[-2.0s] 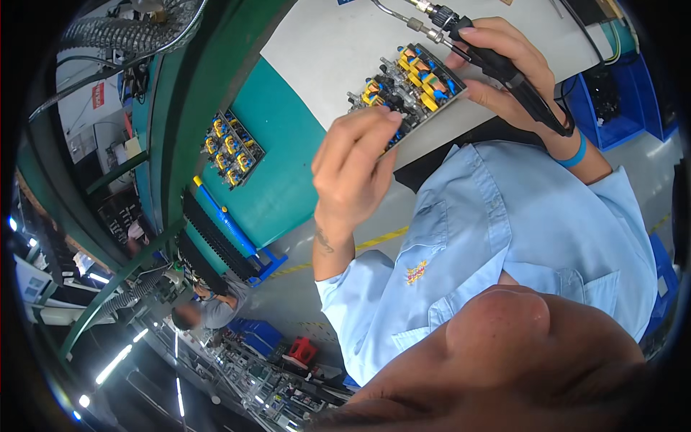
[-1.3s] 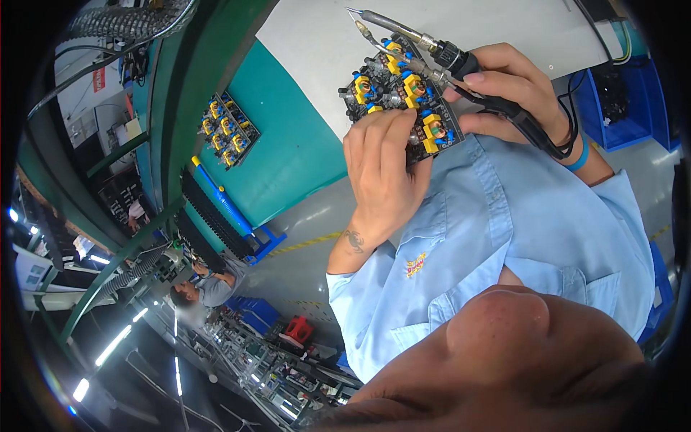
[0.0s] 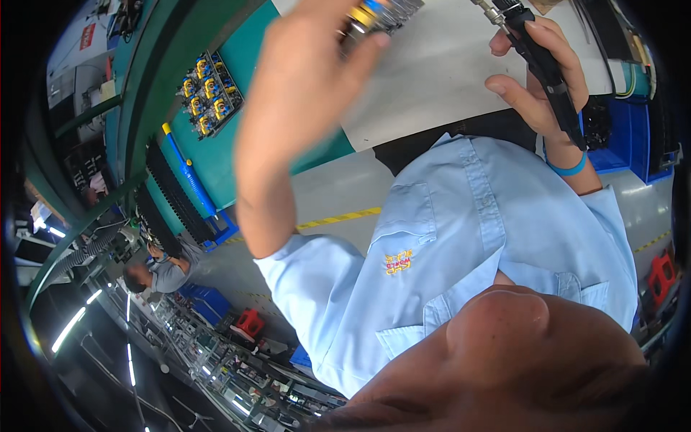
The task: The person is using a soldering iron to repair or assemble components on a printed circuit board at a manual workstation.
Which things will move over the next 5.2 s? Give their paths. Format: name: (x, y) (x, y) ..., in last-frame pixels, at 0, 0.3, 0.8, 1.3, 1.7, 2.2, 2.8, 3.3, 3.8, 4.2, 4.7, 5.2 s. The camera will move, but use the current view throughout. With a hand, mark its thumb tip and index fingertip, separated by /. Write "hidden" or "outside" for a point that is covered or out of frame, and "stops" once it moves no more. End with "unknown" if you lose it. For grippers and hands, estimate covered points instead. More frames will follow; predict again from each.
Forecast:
black circuit board panel with yellow components: (380, 14) (363, 46) (363, 45) (363, 46) (363, 46) (367, 38) (374, 37) (377, 40) (378, 40) (377, 39) (375, 31) (377, 29)
black soldering iron with solder feed tube: (527, 39) (503, 61) (477, 62) (476, 63) (477, 63) (575, 48) (540, 51) (484, 57) (484, 56) (579, 44) (533, 36) (507, 28)
left hand: (374, 55)/(382, 10) (355, 36)/(365, 10) (361, 33)/(371, 7) (359, 34)/(369, 7) (360, 35)/(370, 7) (369, 22)/(381, 2) (372, 21)/outside (369, 23)/outside (371, 23)/outside (373, 19)/outside (340, 15)/outside (345, 15)/outside
right hand: (491, 82)/(520, 31) (491, 82)/(496, 49) (479, 78)/(467, 54) (476, 80)/(463, 57) (476, 79)/(464, 55) (558, 53)/(573, 28) (532, 62)/(541, 30) (482, 74)/(471, 40) (482, 74)/(471, 42) (553, 51)/(571, 25) (518, 51)/(527, 17) (491, 51)/(495, 17)

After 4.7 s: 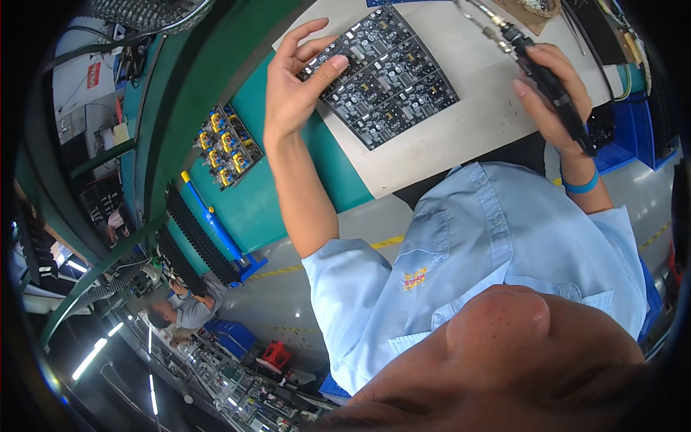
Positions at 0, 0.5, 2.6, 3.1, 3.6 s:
black soldering iron with solder feed tube: (532, 65) (507, 62) (487, 84) stops
right hand: (519, 82)/(525, 47) (494, 87)/(495, 54) (491, 105)/(478, 76) stops

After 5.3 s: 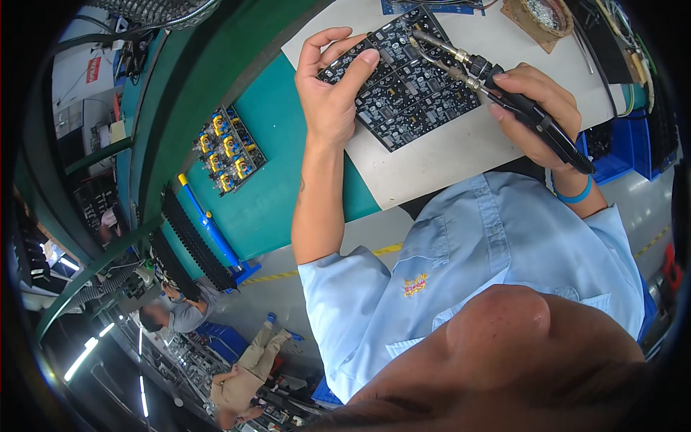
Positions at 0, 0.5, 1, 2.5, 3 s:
black soldering iron with solder feed tube: (502, 91) (502, 91) (589, 80) (518, 103) (519, 98)
left hand: (373, 59)/(346, 32) (374, 59)/(347, 32) (351, 46)/(344, 35) (327, 37)/(335, 34) (328, 33)/(331, 30)
right hand: (498, 111)/(492, 79) (500, 112)/(493, 78) (560, 92)/(574, 64) (509, 125)/(512, 91) (509, 122)/(512, 87)

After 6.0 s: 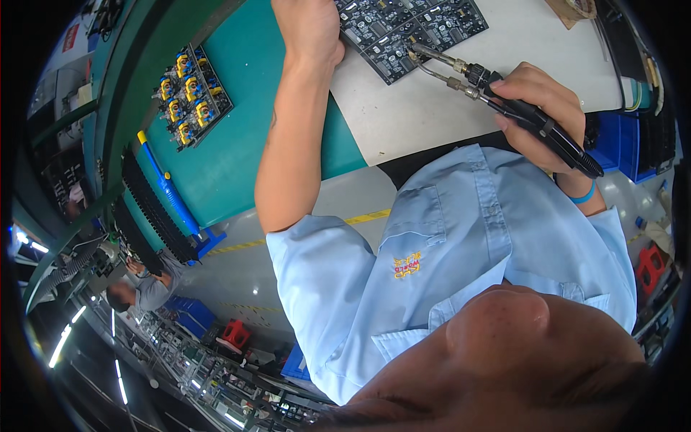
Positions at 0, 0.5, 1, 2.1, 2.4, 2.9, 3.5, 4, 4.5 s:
black soldering iron with solder feed tube: (500, 95) (497, 92) (607, 74) (509, 96) (505, 82) (504, 77) (486, 78) (484, 75) (484, 71)
right hand: (503, 120)/(492, 90) (501, 117)/(490, 86) (581, 73)/(600, 50) (508, 124)/(502, 90) (505, 114)/(498, 77) (502, 108)/(497, 72) (490, 102)/(478, 69) (488, 99)/(472, 66) (488, 95)/(473, 61)

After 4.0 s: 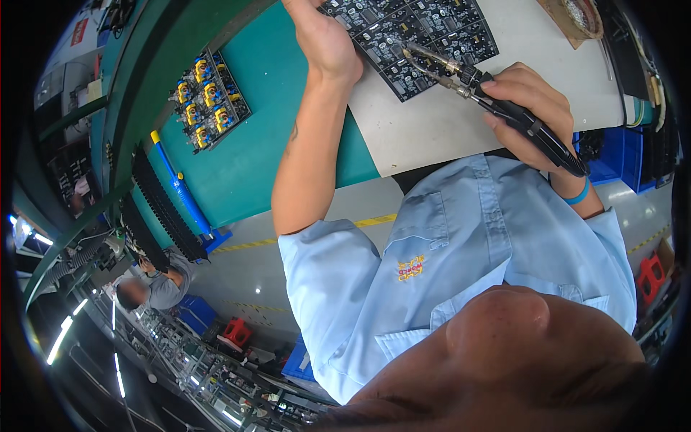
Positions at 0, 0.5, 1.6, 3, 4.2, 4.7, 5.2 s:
black soldering iron with solder feed tube: (492, 96) (492, 93) (489, 83) (530, 70) (517, 82) (489, 78) (489, 76)
right hand: (494, 118)/(481, 89) (495, 114)/(482, 84) (495, 108)/(481, 77) (512, 91)/(523, 56) (506, 101)/(510, 69) (489, 103)/(481, 69) (489, 100)/(478, 66)

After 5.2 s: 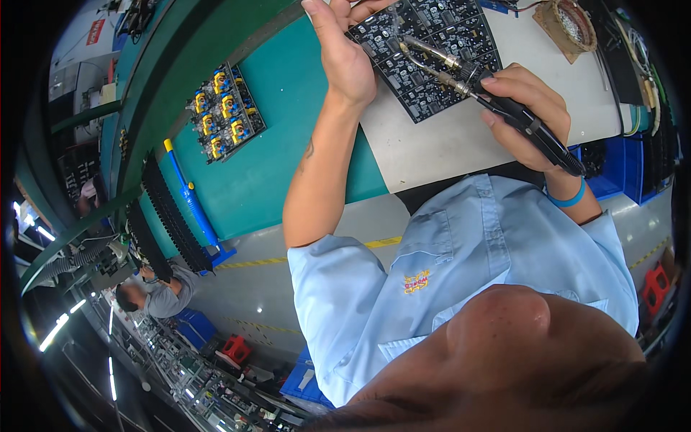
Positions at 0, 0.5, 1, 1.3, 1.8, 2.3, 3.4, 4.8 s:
black soldering iron with solder feed tube: (491, 94) (493, 91) (498, 91) (585, 94) (538, 100) (496, 99) (518, 98) (599, 91)
right hand: (491, 117)/(480, 85) (494, 114)/(484, 83) (501, 116)/(489, 83) (566, 109)/(579, 82) (528, 117)/(534, 84) (496, 120)/(486, 90) (517, 109)/(518, 76) (571, 95)/(589, 71)

